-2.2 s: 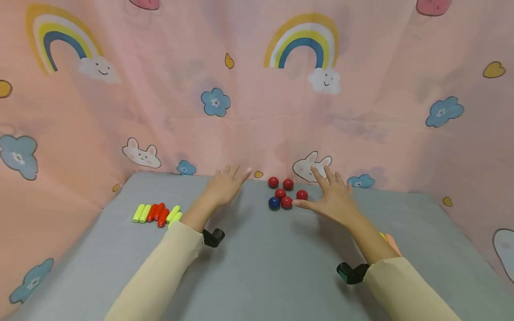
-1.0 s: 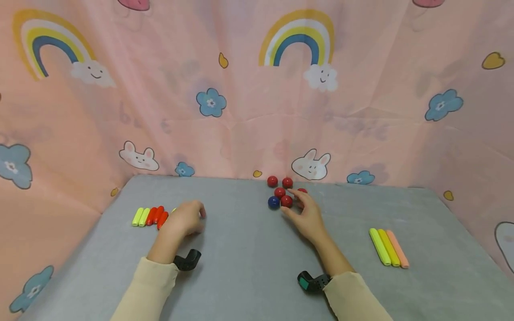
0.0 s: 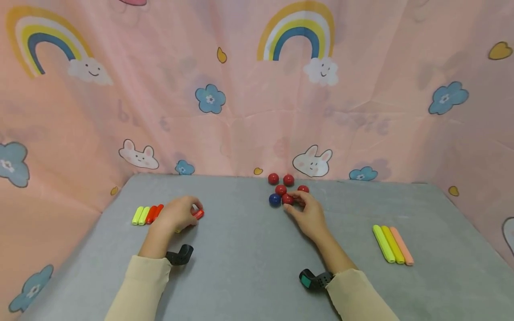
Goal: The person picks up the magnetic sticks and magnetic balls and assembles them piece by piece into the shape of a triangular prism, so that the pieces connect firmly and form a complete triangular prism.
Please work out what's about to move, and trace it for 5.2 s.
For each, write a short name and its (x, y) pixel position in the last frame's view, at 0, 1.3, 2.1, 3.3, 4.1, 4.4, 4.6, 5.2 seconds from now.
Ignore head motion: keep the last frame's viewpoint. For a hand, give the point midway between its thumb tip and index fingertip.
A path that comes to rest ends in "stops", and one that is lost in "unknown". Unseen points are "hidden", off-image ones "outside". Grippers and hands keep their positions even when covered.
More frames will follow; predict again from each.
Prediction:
short red magnetic stick: (198, 215) (255, 215) (259, 214) (259, 219) (265, 219) (265, 219) (265, 218) (289, 196)
red magnetic ball: (288, 199) (293, 199) (273, 211) (277, 218) (280, 219) (280, 218) (282, 217) (300, 207)
left hand: (208, 215) (266, 214) (272, 216) (271, 217) (271, 217) (272, 216) (275, 208) (279, 191)
right hand: (293, 199) (297, 196) (280, 206) (272, 218) (273, 219) (273, 218) (275, 215) (299, 195)

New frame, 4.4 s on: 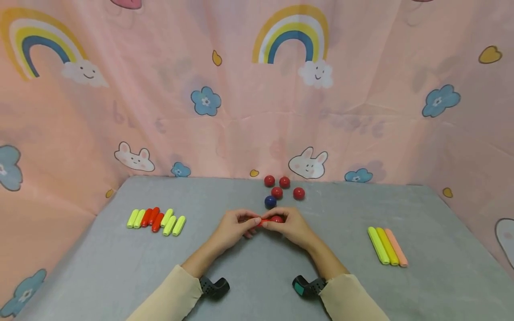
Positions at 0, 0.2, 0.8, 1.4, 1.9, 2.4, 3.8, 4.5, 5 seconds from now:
short red magnetic stick: (261, 221) (261, 221) (284, 198) (285, 198) (283, 200) (282, 202) (284, 216) (288, 219) (289, 218)
red magnetic ball: (275, 220) (277, 219) (295, 209) (297, 210) hidden hidden (292, 230) stops
left hand: (268, 218) (270, 211) (275, 193) (279, 195) (275, 193) (276, 195) (282, 195) (278, 189) (253, 191)
right hand: (269, 220) (271, 217) (294, 197) (298, 197) (295, 197) (295, 199) (286, 201) stops

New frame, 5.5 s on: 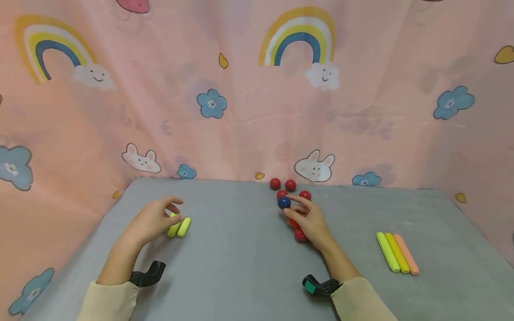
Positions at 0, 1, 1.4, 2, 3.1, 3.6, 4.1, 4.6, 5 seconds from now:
short neon yellow magnetic stick: (184, 227) (185, 225) (183, 221) (185, 221) (253, 203) (275, 208) (277, 211) stops
left hand: (193, 211) (197, 225) (195, 222) (197, 222) (263, 205) (284, 210) (287, 213) (288, 212) (290, 210)

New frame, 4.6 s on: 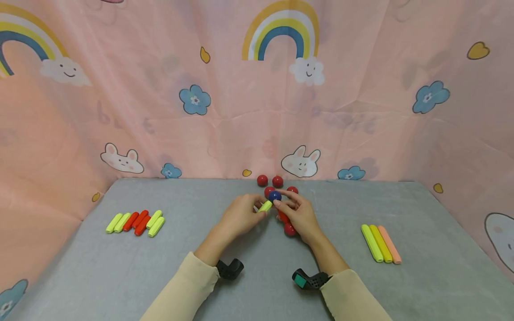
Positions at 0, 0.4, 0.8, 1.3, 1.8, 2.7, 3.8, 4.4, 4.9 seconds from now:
short red magnetic stick: (284, 217) (286, 218) (289, 217) (295, 214) (297, 213) (293, 215) (278, 224) stops
red magnetic ball: (290, 229) (291, 232) (293, 232) (295, 230) (294, 229) (287, 229) (264, 233) (257, 230) (259, 229)
blue magnetic ball: (275, 197) (281, 198) (287, 196) (298, 194) (303, 196) (301, 197) hidden (288, 224) (290, 224)
short neon yellow magnetic stick: (265, 207) (268, 206) (271, 205) (280, 199) (285, 196) (282, 196) (280, 201) (281, 208) (282, 208)
left hand: (275, 208) (278, 206) (276, 197) (271, 188) (280, 189) (274, 187) (276, 186) (275, 187) (272, 188)
right hand: (282, 197) (283, 198) (288, 195) (298, 191) (301, 189) (296, 191) (288, 193) stops

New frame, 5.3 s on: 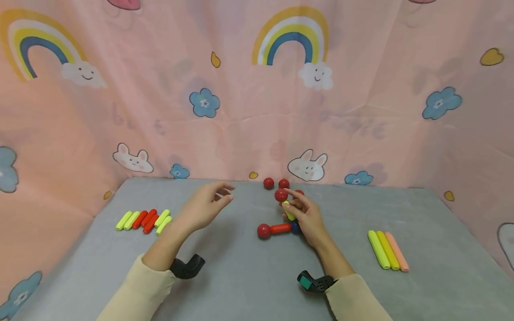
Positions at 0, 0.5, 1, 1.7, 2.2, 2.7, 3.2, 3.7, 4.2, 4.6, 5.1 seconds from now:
short neon yellow magnetic stick: (164, 225) (164, 225) (164, 225) (170, 225) (174, 222) (225, 213) (263, 203) (265, 217) (269, 218) stops
left hand: (242, 193) (186, 202) (175, 218) (179, 223) (186, 220) (236, 212) (272, 204) (273, 217) (278, 218) (280, 221) (281, 223)

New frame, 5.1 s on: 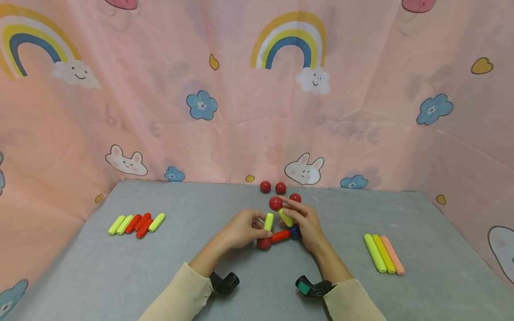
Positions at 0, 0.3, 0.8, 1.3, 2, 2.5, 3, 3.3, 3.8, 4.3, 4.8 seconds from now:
short red magnetic stick: (280, 236) (279, 236) (276, 234) (271, 234) (270, 234) (258, 232) (250, 227) (243, 224) stops
red magnetic ball: (264, 243) (263, 242) (259, 237) (255, 235) (253, 231) (243, 225) (239, 217) (239, 211) stops
blue magnetic ball: (295, 232) (294, 233) (291, 234) (287, 235) (285, 237) (275, 238) (261, 240) (247, 239) stops
short neon yellow magnetic stick: (285, 218) (284, 219) (282, 217) (278, 217) (275, 220) (269, 221) (266, 223) (259, 227) stops
red magnetic ball: (275, 203) (273, 205) (273, 203) (270, 205) (267, 209) (266, 209) (270, 211) (270, 216) stops
short neon yellow magnetic stick: (268, 223) (267, 221) (265, 218) (263, 217) (260, 221) (255, 217) stops
left hand: (278, 227) (277, 226) (273, 222) (270, 219) (270, 225) (260, 222) (250, 217) (246, 209) (194, 199) (173, 214) (172, 220)
right hand: (289, 203) (288, 204) (286, 206) (280, 209) (278, 213) (277, 213) (275, 213) (273, 218) stops

